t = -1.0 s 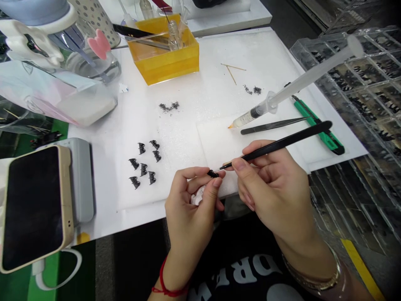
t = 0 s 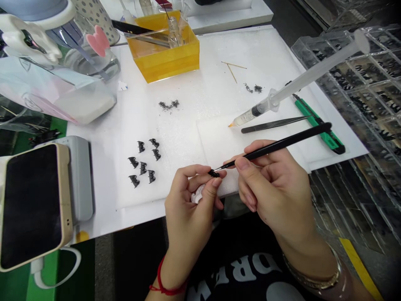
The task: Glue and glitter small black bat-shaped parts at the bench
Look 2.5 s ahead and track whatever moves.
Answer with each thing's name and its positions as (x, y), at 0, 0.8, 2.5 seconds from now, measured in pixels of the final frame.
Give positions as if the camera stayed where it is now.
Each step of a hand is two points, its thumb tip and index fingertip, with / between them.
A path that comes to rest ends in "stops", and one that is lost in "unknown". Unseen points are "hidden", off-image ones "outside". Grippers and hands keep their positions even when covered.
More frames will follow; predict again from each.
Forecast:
black fine-tipped pen tool: (276, 146) (274, 146) (286, 147)
right hand: (241, 159)/(247, 155) (243, 158)/(249, 154) (261, 155)/(265, 156)

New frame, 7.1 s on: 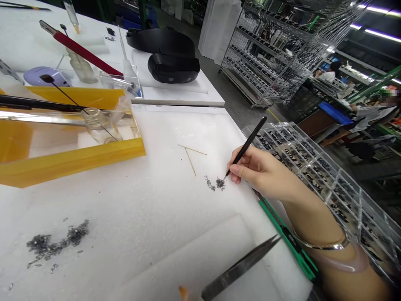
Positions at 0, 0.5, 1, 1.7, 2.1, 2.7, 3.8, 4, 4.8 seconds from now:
black fine-tipped pen tool: (246, 146) (258, 142) outside outside outside outside hidden hidden hidden
right hand: (229, 168)/(231, 165) (240, 163)/(244, 159) unknown

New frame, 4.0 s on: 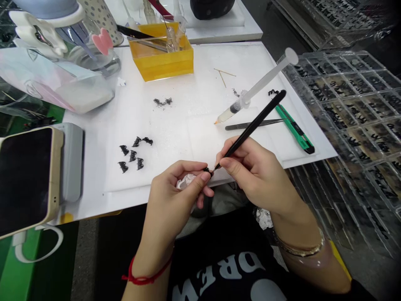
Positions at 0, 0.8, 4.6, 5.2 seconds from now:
black fine-tipped pen tool: (251, 129) (251, 132) (178, 77) (178, 74)
right hand: (221, 160)/(222, 157) (222, 161)/(223, 156) (168, 96)/(173, 97) (169, 93)/(173, 95)

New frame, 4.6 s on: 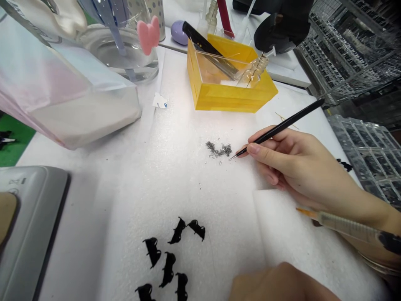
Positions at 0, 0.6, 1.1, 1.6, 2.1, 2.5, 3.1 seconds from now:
right hand: (246, 145)/(247, 146) (250, 142)/(252, 146) outside outside outside outside outside

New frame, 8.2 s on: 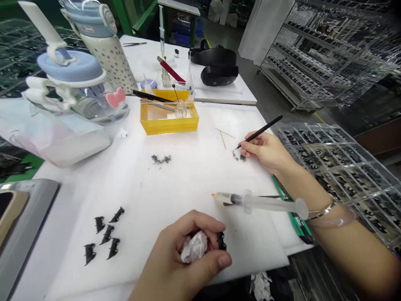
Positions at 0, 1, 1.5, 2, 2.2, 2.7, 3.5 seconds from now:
black fine-tipped pen tool: (259, 132) (331, 144) (254, 224) (255, 223) (254, 223) (253, 225) outside
small black bat-shaped part: hidden (206, 244) (196, 258) (196, 259) (196, 259) (196, 262) (137, 300)
crumpled white tissue: hidden (179, 267) (170, 280) (171, 279) (171, 281) (170, 282) outside
right hand: (238, 143)/(245, 139) (292, 160)/(301, 153) (217, 247)/(221, 237) (215, 247)/(217, 240) (215, 251)/(218, 239) (217, 252)/(219, 241) outside

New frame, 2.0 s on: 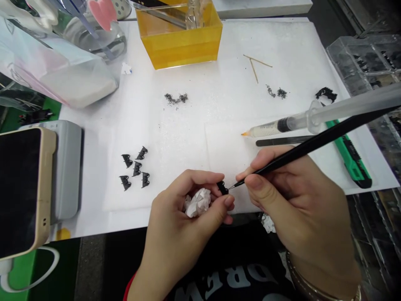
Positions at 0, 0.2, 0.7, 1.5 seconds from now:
black fine-tipped pen tool: (313, 144) (311, 144) (309, 145) (234, 249)
small black bat-shaped part: (222, 188) (222, 188) (223, 191) (166, 209)
crumpled white tissue: (198, 202) (198, 204) (198, 204) (176, 239)
left hand: (233, 197)/(226, 185) (232, 197)/(225, 187) (230, 197)/(228, 188) (194, 201)/(179, 202)
right hand: (246, 177)/(250, 169) (246, 180)/(251, 168) (248, 180)/(253, 170) (207, 274)/(201, 260)

